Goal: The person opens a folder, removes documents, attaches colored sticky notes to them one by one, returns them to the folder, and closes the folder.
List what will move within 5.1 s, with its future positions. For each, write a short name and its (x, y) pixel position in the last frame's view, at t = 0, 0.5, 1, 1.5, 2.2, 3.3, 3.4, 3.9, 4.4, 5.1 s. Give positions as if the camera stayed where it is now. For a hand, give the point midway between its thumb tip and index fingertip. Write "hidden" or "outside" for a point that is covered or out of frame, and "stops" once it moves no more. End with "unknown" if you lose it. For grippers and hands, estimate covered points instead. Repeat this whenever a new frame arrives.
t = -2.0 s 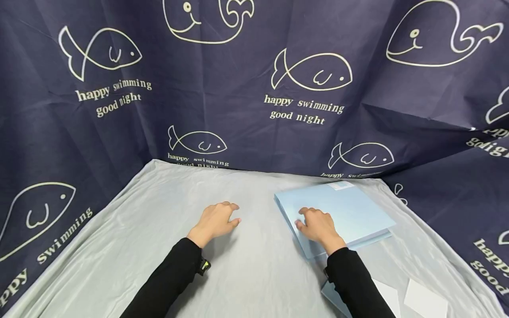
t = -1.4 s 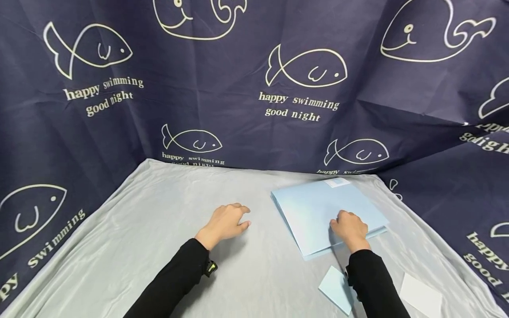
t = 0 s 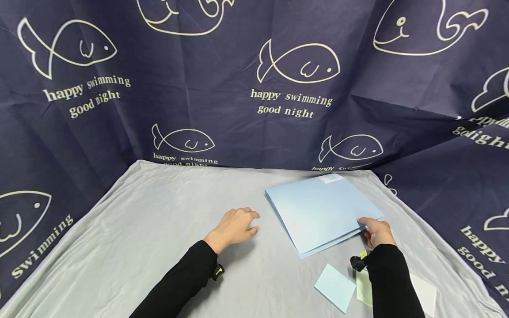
light blue folder: (323, 210) (324, 210) (326, 208) (302, 217) (259, 243) (251, 257) stops
left hand: (256, 224) (252, 224) (244, 221) (226, 216) (203, 219) (209, 229) (208, 229) (212, 231) (235, 277) (240, 305)
right hand: (364, 225) (368, 222) (368, 217) (350, 203) (300, 208) (290, 233) (290, 232) (296, 226) (297, 256) (295, 256)

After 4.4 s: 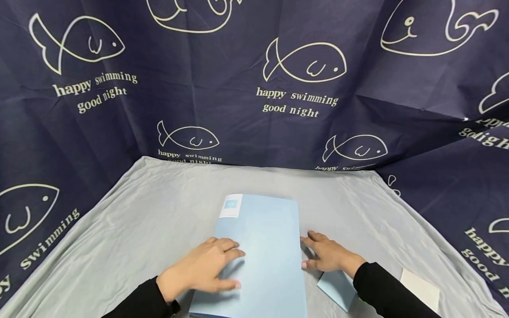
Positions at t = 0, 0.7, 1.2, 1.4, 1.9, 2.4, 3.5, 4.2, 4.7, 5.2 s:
light blue folder: (254, 253) (254, 253) (256, 249) (256, 249) (257, 249) (258, 243) (216, 243) (211, 239) (211, 239) (209, 243)
left hand: (239, 273) (244, 301) (244, 297) (242, 303) (244, 304) (231, 287) (182, 266) (138, 248) (150, 253) (147, 254)

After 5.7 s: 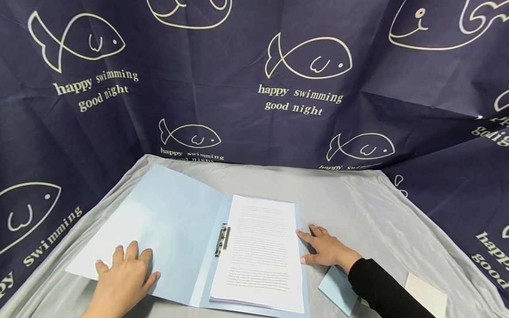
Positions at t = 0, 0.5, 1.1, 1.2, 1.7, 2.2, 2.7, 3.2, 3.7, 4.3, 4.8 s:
left hand: (148, 271) (152, 274) (161, 274) (162, 273) (181, 271) (208, 265) (208, 273) (208, 276) (207, 278) (208, 278) (205, 267)

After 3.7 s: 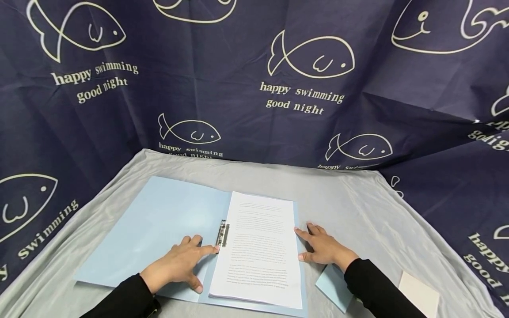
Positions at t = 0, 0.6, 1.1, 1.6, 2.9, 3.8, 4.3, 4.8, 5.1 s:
stack of printed white documents: (259, 246) (259, 246) (259, 246) (259, 246) (262, 241) (268, 241) stops
blue sticky note pad: (336, 287) (336, 287) (336, 287) (336, 287) (336, 287) (336, 287) (336, 287) (334, 287) (333, 272)
left hand: (206, 274) (207, 275) (204, 263) (203, 269) (207, 266) (202, 267) (201, 267) (201, 268) (204, 264)

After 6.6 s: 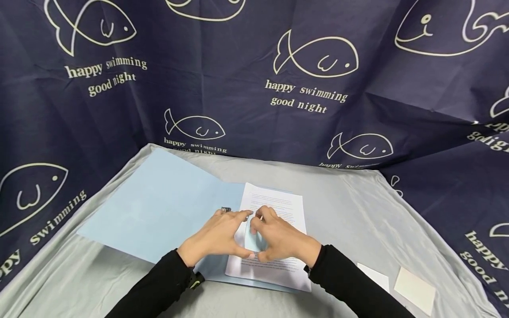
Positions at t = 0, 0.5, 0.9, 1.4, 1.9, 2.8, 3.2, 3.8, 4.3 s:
blue sticky note pad: (258, 237) (258, 237) (257, 240) (255, 238) (249, 243) (246, 245) (245, 246) (244, 247) (240, 247)
single blue sticky note: hidden hidden hidden (257, 231) (256, 235) (263, 231) (265, 230) (272, 226) (282, 222)
left hand: (251, 236) (252, 239) (252, 239) (252, 237) (249, 234) (244, 238) (242, 239) (238, 240) (235, 240)
right hand: (255, 247) (255, 254) (254, 247) (259, 227) (258, 233) (268, 232) (274, 230) (281, 228) (289, 224)

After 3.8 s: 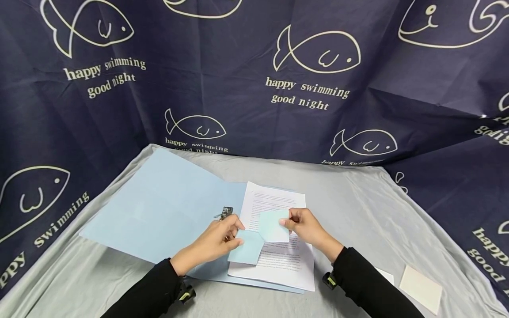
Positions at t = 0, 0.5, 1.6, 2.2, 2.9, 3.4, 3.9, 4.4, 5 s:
blue sticky note pad: (246, 247) (242, 248) (242, 300) (240, 303) stops
single blue sticky note: (274, 226) (284, 221) (284, 209) (278, 206) (270, 212) (269, 217) (268, 218) (267, 222) (268, 222)
left hand: (240, 240) (236, 240) (234, 293) (236, 293) (244, 294) (244, 292) (246, 282) (249, 271) (254, 261)
right hand: (283, 227) (291, 224) (288, 208) (284, 207) (276, 215) (270, 227) (268, 231) (263, 226) (263, 225)

